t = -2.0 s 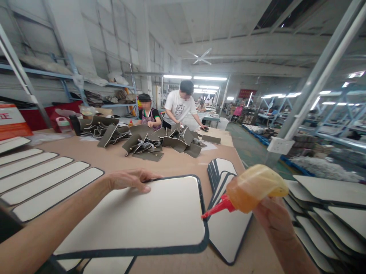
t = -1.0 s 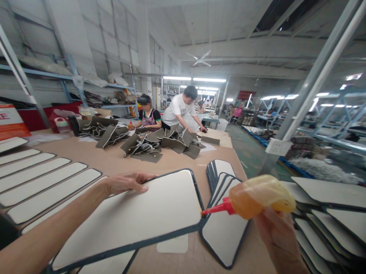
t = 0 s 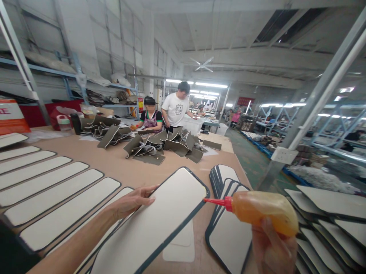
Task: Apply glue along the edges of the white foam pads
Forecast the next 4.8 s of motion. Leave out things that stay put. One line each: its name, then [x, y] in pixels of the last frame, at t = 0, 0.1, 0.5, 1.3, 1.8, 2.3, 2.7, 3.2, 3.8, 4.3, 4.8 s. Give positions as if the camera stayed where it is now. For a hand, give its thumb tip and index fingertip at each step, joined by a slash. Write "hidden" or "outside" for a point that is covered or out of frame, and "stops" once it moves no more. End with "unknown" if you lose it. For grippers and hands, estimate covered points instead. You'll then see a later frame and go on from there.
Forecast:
glue squeeze bottle with red nozzle: [261, 211] [257, 209] [244, 206] [236, 208] [241, 216] [251, 226] [257, 232] [253, 240] [241, 186] [226, 213] [227, 187]
white foam pad with dark border: [153, 223] [152, 222] [151, 220] [155, 220] [164, 224] [174, 222] [181, 219] [183, 207] [182, 218] [178, 207] [178, 213]
left hand: [157, 201]/[165, 187] [155, 200]/[163, 187] [153, 198]/[161, 185] [159, 193]/[163, 182] [169, 191]/[169, 181] [178, 187]/[178, 180] [184, 185]/[182, 177] [184, 180]/[181, 173] [182, 186]/[179, 176] [176, 186]/[176, 171] [176, 190]/[178, 173]
right hand: [264, 213]/[272, 204] [258, 212]/[267, 204] [246, 207]/[255, 200] [240, 209]/[247, 198] [247, 218]/[249, 210] [257, 228]/[255, 214] [261, 237]/[259, 225] [257, 246]/[255, 232] [245, 189]/[251, 179] [231, 215]/[237, 202] [230, 192]/[237, 182]

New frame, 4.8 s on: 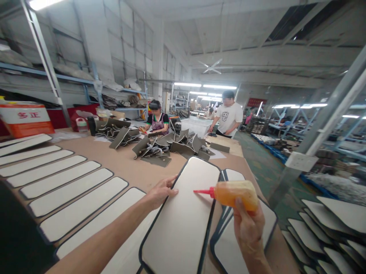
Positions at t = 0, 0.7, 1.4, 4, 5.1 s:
glue squeeze bottle with red nozzle: [233, 194] [217, 220] [223, 200] hidden [362, 241]
white foam pad with dark border: [181, 217] [173, 213] [169, 220] outside outside
white foam pad with dark border: [232, 240] [232, 240] [232, 240] [256, 238] [223, 265]
left hand: [180, 193]/[182, 176] [171, 192]/[170, 175] [168, 198]/[170, 180] [251, 228]/[246, 211] [260, 244]/[250, 245]
right hand: [236, 199]/[244, 189] [223, 223]/[229, 207] [228, 204]/[235, 193] unknown

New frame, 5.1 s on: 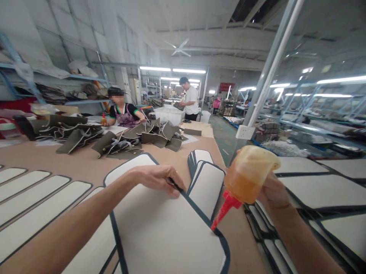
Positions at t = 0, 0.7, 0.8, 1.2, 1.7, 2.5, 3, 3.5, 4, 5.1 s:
glue squeeze bottle with red nozzle: [247, 177] [270, 183] [271, 185] [273, 183] [266, 184] [260, 188] [264, 195] [267, 200] [271, 202] [267, 196]
white foam pad with dark border: hidden hidden hidden hidden [186, 263] [164, 266] outside [155, 263] [146, 250] [160, 265]
left hand: [182, 199]/[181, 203] [200, 209]/[202, 210] [197, 209]/[199, 209] [186, 202]/[183, 207] [170, 194]/[166, 197] [164, 193]/[160, 197] [164, 193]/[161, 197] [160, 191]/[157, 195] [154, 188]/[154, 191] [156, 204]/[154, 208]
right hand: [253, 173]/[246, 158] [277, 178]/[257, 156] [279, 178]/[259, 156] [279, 181]/[269, 157] [272, 186]/[272, 170] [267, 190]/[265, 170] [271, 199]/[269, 176] [271, 203]/[273, 179] [275, 206]/[280, 187] [271, 198]/[276, 187]

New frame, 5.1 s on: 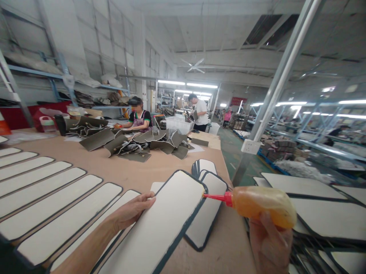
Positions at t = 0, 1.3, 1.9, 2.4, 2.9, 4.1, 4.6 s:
glue squeeze bottle with red nozzle: [259, 205] [243, 207] [241, 212] [240, 216] [240, 219] [247, 229] [234, 206]
white foam pad with dark border: [157, 225] [155, 228] [162, 225] [167, 214] [168, 206] [168, 188] [175, 185]
left hand: [158, 199]/[155, 203] [163, 188]/[161, 190] [168, 181]/[162, 183] [170, 177]/[165, 179] [169, 173]/[164, 176] [157, 170]/[158, 171] unknown
right hand: [262, 206]/[269, 197] [246, 208]/[251, 193] [243, 213]/[246, 198] [242, 219]/[247, 200] [240, 223]/[244, 204] [237, 238]/[254, 239] [240, 211]/[241, 200]

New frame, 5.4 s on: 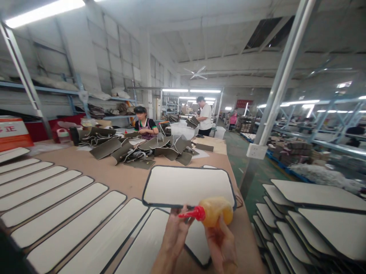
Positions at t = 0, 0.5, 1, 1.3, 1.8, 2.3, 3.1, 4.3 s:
glue squeeze bottle with red nozzle: [213, 212] [213, 217] [244, 208] [244, 183] [243, 190] [252, 202] [258, 215] [262, 226]
white foam pad with dark border: [189, 187] [186, 196] [155, 213] [140, 225] [136, 232] [139, 231] [140, 228] [148, 226]
left hand: [191, 213]/[186, 209] [181, 182]/[181, 169] [160, 189]/[168, 183] [148, 198]/[160, 195] [146, 198]/[160, 198] [148, 198]/[161, 193] [146, 199]/[159, 196] [151, 202]/[159, 194]
right hand: [222, 214]/[219, 209] [222, 217]/[216, 211] [252, 211]/[248, 202] [248, 183]/[248, 173] [248, 191]/[248, 177] [258, 204]/[256, 186] [260, 216]/[260, 191] [263, 226]/[273, 216]

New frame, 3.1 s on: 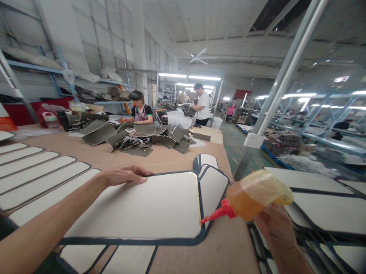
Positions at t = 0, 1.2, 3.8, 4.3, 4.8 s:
glue squeeze bottle with red nozzle: [256, 196] [259, 205] [248, 217] [246, 222] [254, 203]
white foam pad with dark border: [143, 209] [150, 207] [175, 206] [178, 197] [152, 175]
left hand: [148, 183]/[160, 180] [152, 186]/[160, 179] [175, 178]/[174, 173] [177, 173]/[177, 170] [142, 163]/[138, 159]
right hand: [259, 196]/[259, 175] [261, 205]/[269, 197] [249, 221]/[252, 213] [247, 228]/[252, 212] [259, 206]/[254, 197]

